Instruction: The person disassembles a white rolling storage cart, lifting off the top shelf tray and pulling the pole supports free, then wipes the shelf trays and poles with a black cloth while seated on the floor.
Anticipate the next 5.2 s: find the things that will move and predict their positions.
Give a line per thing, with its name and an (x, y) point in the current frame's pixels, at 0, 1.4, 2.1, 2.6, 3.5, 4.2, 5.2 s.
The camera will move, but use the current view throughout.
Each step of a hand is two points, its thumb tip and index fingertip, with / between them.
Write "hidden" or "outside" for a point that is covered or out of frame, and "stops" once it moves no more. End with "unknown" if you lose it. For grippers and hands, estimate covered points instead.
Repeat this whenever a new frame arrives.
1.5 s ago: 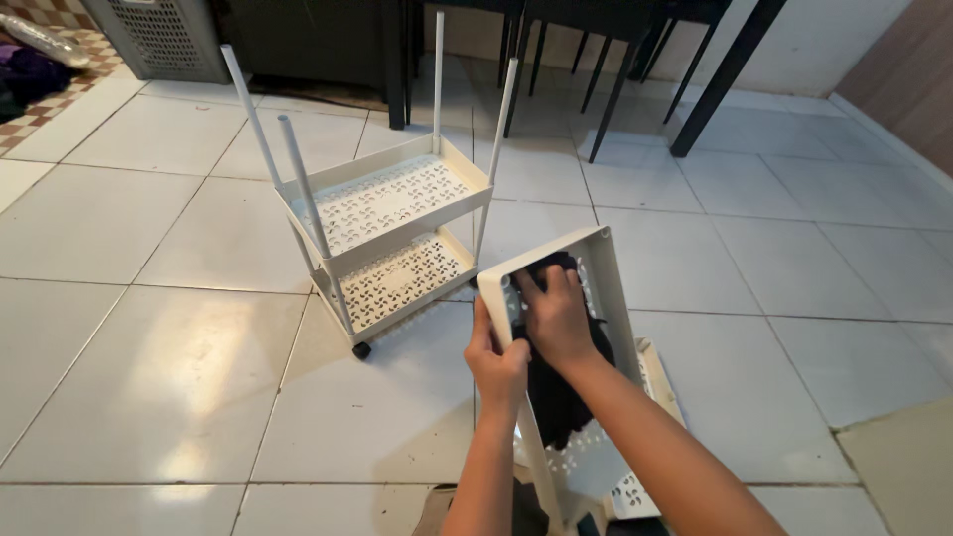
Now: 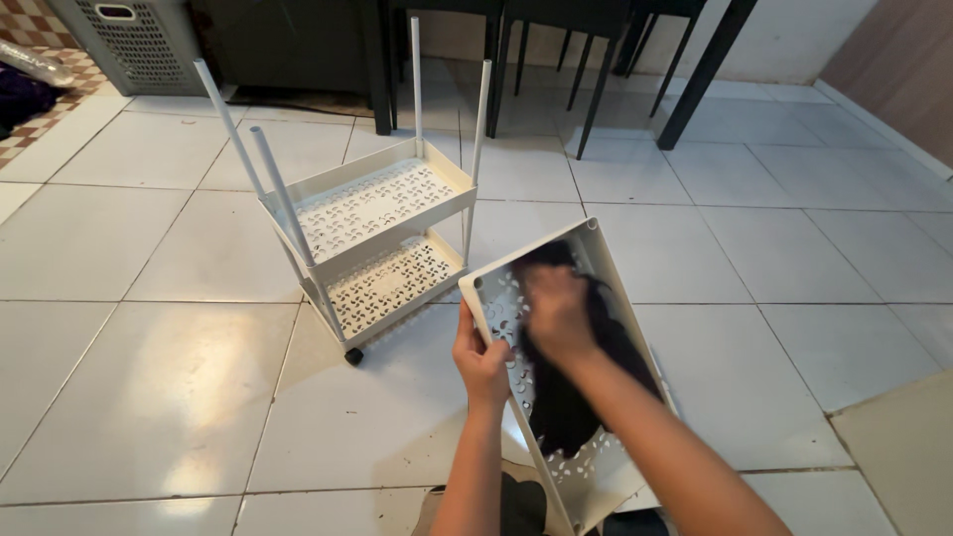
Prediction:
white rolling storage cart: (377, 241) (377, 241) (377, 241) (347, 250) (376, 293) (300, 298) (323, 300)
white perforated shelf tray: (566, 380) (448, 270) (568, 234) (584, 247) (406, 76) (418, 105) (418, 120)
black cloth: (573, 365) (637, 354) (416, 377) stops
left hand: (499, 345)/(470, 292) (403, 306)/(358, 289) (441, 231)/(406, 205) (390, 251)/(380, 242) (373, 290)/(379, 283) (226, 216)/(207, 207) (169, 181)/(213, 167)
right hand: (528, 298)/(524, 279) (712, 306)/(698, 296) (636, 310)/(634, 309) (663, 317)/(663, 319) (537, 106)/(544, 114) (527, 101)/(546, 115) (522, 101)/(548, 119)

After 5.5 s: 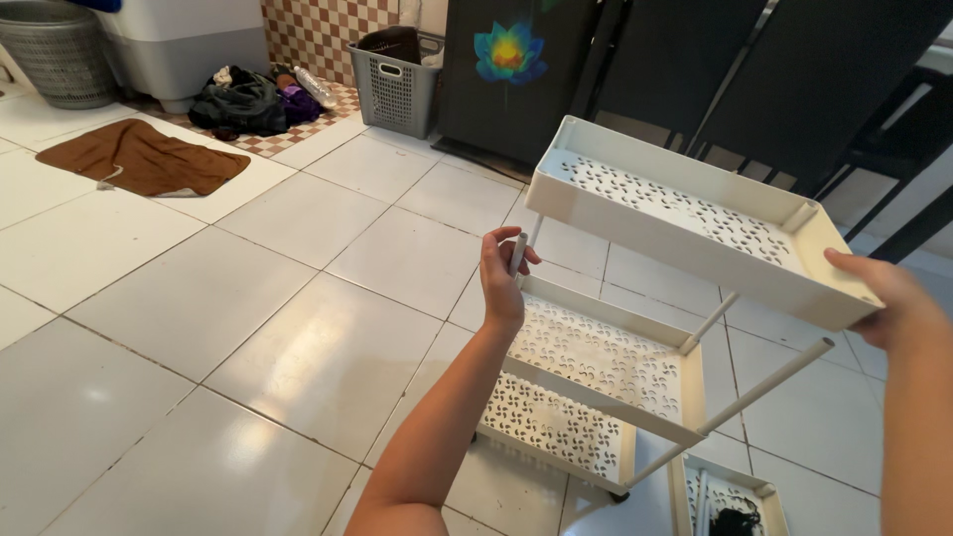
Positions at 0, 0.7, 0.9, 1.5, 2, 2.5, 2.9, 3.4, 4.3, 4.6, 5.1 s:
white rolling storage cart: (588, 390) (587, 390) (588, 390) (589, 393) (590, 390) (589, 390) (589, 393) (590, 396) (637, 412) (611, 390) (586, 380)
white perforated shelf tray: (688, 220) (686, 233) (683, 233) (681, 234) (679, 224) (670, 234) (668, 234) (662, 233) (684, 224) (648, 210) (603, 199)
left hand: (488, 238)/(520, 233) (489, 235)/(522, 232) (489, 235)/(521, 233) (524, 215)/(533, 236) (516, 203)/(512, 213) (519, 205)/(516, 210) (518, 206)/(514, 210) (511, 211)/(509, 212) (691, 334)/(727, 280) (606, 284)/(647, 257) (876, 195)/(890, 109)
right hand: (835, 250)/(847, 272) (829, 255)/(837, 276) (827, 252)/(837, 273) (819, 253)/(822, 272) (874, 254)/(833, 254) (856, 294)/(817, 280) (851, 283)/(815, 283) (837, 298)/(798, 286) (719, 345)/(744, 318) (684, 345)/(696, 310) (639, 350)/(649, 311)

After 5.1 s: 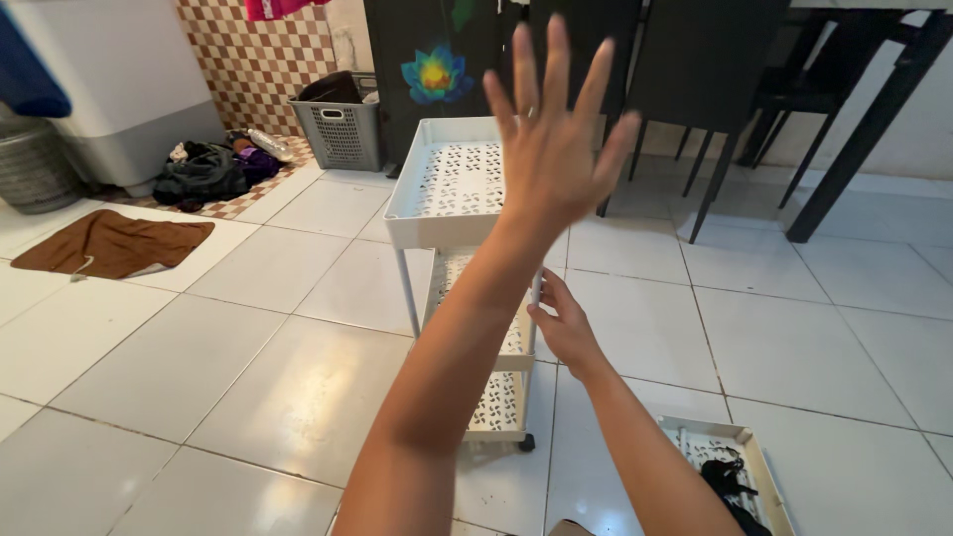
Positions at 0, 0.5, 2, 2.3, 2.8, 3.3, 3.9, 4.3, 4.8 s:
white rolling storage cart: (491, 342) (497, 338) (469, 355) (466, 345) (473, 339) (483, 337) (490, 339) (490, 338) (472, 340)
white perforated shelf tray: (469, 182) (465, 179) (512, 207) (500, 203) (500, 189) (512, 191) (560, 193) (565, 191) (534, 195)
left hand: (623, 122)/(600, 53) (624, 99)/(573, 31) (586, 335)/(558, 243) (595, 328)/(558, 259) (470, 279)/(432, 255) (425, 263)/(454, 292) (453, 267)/(469, 290) (463, 267)/(476, 293) (477, 296)/(501, 323)
right hand: (531, 305)/(540, 270) (527, 308)/(536, 273) (680, 87)/(758, 12) (570, 180)/(626, 135) (515, 233)/(557, 251) (566, 193)/(595, 167) (379, 179)/(406, 122) (380, 175)/(404, 107) (435, 222)/(435, 199)

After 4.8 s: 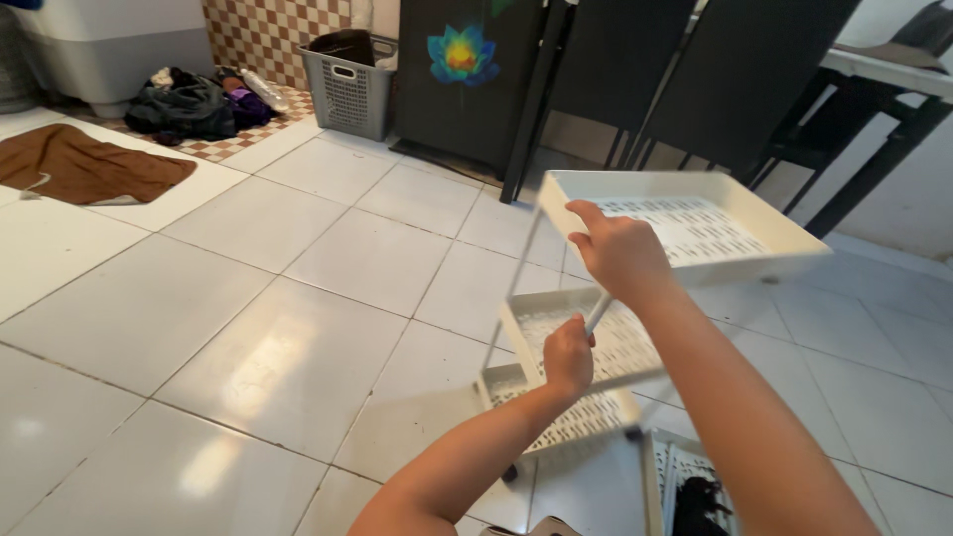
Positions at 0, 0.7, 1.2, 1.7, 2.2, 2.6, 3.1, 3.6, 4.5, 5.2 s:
white rolling storage cart: (581, 365) (587, 377) (581, 367) (581, 375) (594, 362) (582, 362) (568, 365) (552, 383) (586, 377) (552, 362)
white perforated shelf tray: (677, 228) (654, 226) (679, 225) (653, 217) (660, 218) (667, 226) (632, 226) (592, 229) (633, 225) (599, 222)
left hand: (573, 316)/(589, 346) (604, 327)/(593, 338) (641, 343)/(631, 360) (609, 313)/(574, 286) (550, 291)/(540, 290) (554, 295)/(541, 292) (517, 274)/(504, 285) (563, 262)/(521, 224) (563, 302)/(558, 266) (622, 348)/(615, 390)
right hand: (574, 239)/(578, 215) (743, 181)/(753, 153) (619, 232)/(649, 169) (694, 269)/(722, 280) (652, 90)/(668, 47) (546, 143)/(581, 83) (597, 193)/(612, 159) (723, 274)/(709, 298) (832, 221)/(837, 198) (772, 307)/(758, 299)

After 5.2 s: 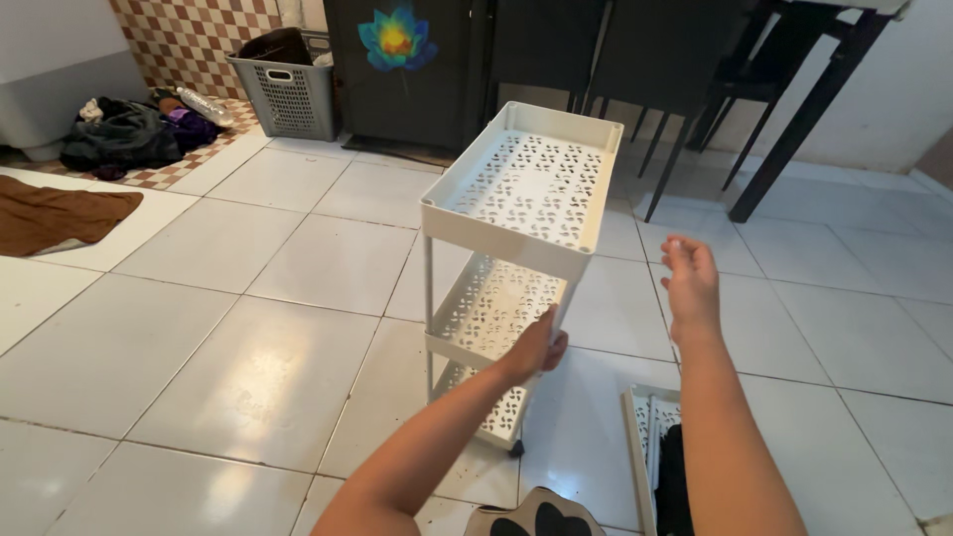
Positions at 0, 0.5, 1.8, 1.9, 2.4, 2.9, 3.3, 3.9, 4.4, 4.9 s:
white rolling storage cart: (494, 328) (462, 295) (447, 313) (448, 319) (442, 313) stops
white perforated shelf tray: (529, 186) (463, 157) (460, 165) (460, 173) (465, 162) stops
black cloth: (672, 476) (672, 476) (672, 476) (672, 476) (672, 476) (672, 476) (705, 487) (710, 472) (748, 289) (695, 296)
white support pole: (652, 444) (652, 444) (652, 444) (652, 444) (652, 444) (652, 444) (652, 444) (657, 430) (648, 289) (647, 260)
left hand: (553, 304)/(551, 346) (364, 272)/(377, 283) (553, 323)/(528, 322) (553, 325)/(527, 316) (628, 396)/(632, 376) (671, 508)/(658, 501) (656, 494)/(646, 479) (662, 450)/(647, 450) (647, 333)/(652, 350) (630, 313)/(639, 318)
right hand: (676, 243)/(668, 239) (691, 229)/(685, 223) (577, 131)/(598, 106) (638, 148)/(656, 126) (704, 422)/(709, 424) (718, 460)/(716, 462) (690, 477)/(695, 466) (706, 453)/(707, 456) (780, 279)/(770, 264) (653, 265)/(670, 269)

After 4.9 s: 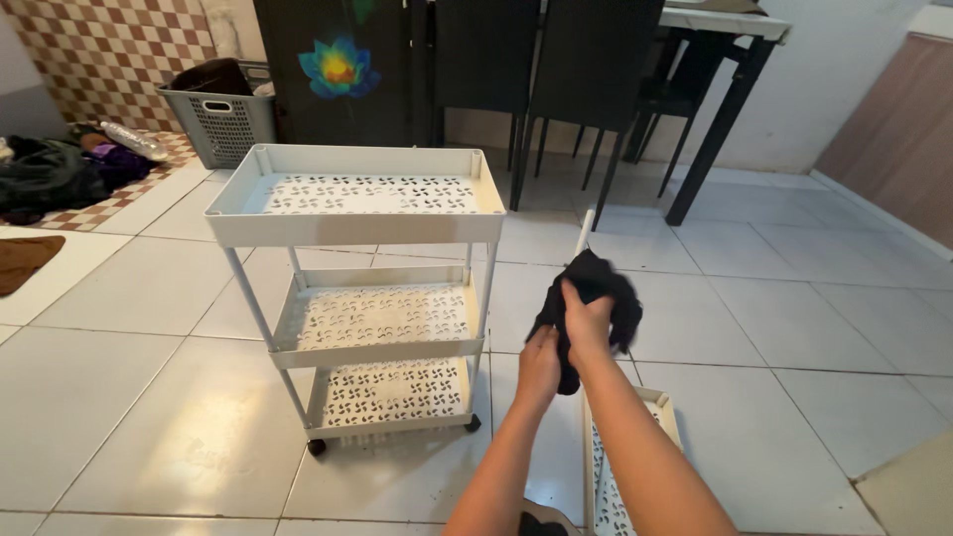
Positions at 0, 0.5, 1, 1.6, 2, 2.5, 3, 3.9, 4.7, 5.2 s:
black cloth: (593, 310) (602, 320) (631, 339) (652, 321) (599, 362) (586, 345) (629, 358) (585, 366) (619, 356) (597, 349)
white support pole: (570, 275) (598, 316) (604, 352) (585, 250) (587, 297) (584, 331) (597, 366) (590, 326) (592, 354) (595, 316)
left hand: (549, 330)/(561, 333) (582, 348)/(574, 361) (579, 373)/(570, 385) (573, 332)/(586, 328) (576, 351)/(585, 353) (578, 374)/(562, 374) (579, 392)/(561, 390) (576, 357)/(574, 368) (558, 381)/(552, 388) (584, 366)/(581, 374)
right hand: (564, 282)/(584, 284) (601, 285)/(604, 286) (644, 304)/(643, 312) (674, 280)/(649, 280) (574, 321)/(580, 323) (582, 305)/(580, 312) (643, 310)/(642, 317) (583, 301)/(582, 306) (649, 302)/(649, 307) (598, 296)/(591, 301)

